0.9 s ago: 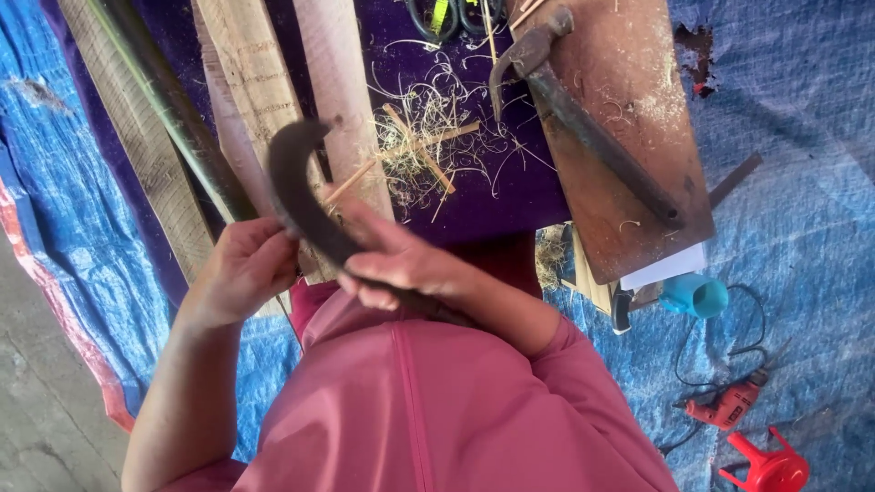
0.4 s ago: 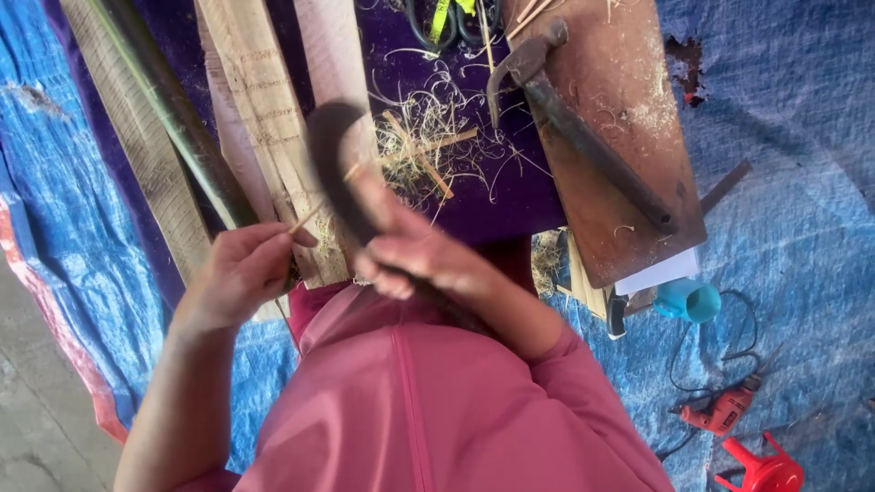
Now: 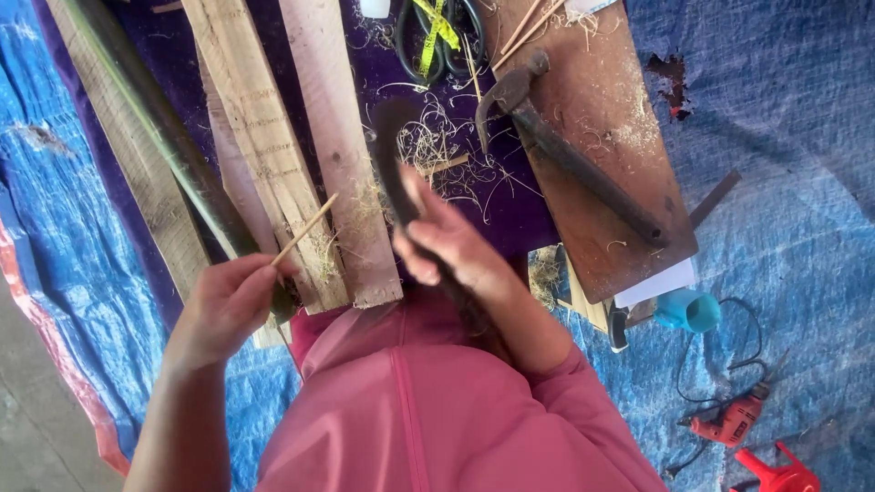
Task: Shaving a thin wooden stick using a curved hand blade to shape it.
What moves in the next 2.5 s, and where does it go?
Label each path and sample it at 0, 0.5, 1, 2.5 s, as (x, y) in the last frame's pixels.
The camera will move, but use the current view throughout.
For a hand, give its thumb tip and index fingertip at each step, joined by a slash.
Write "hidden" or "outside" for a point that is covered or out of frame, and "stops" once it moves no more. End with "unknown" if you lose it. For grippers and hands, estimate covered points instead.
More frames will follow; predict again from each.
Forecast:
curved dark hand blade: (405, 212) (366, 231) (396, 211) (313, 257)
thin wooden stick: (299, 235) (317, 228) (307, 250) (331, 226)
left hand: (266, 279)/(302, 273) (283, 274)/(307, 259) (268, 290)/(298, 282) (288, 265)/(315, 256)
right hand: (408, 231)/(387, 172) (383, 255)/(358, 190) (402, 231)/(375, 187) (344, 283)/(313, 224)

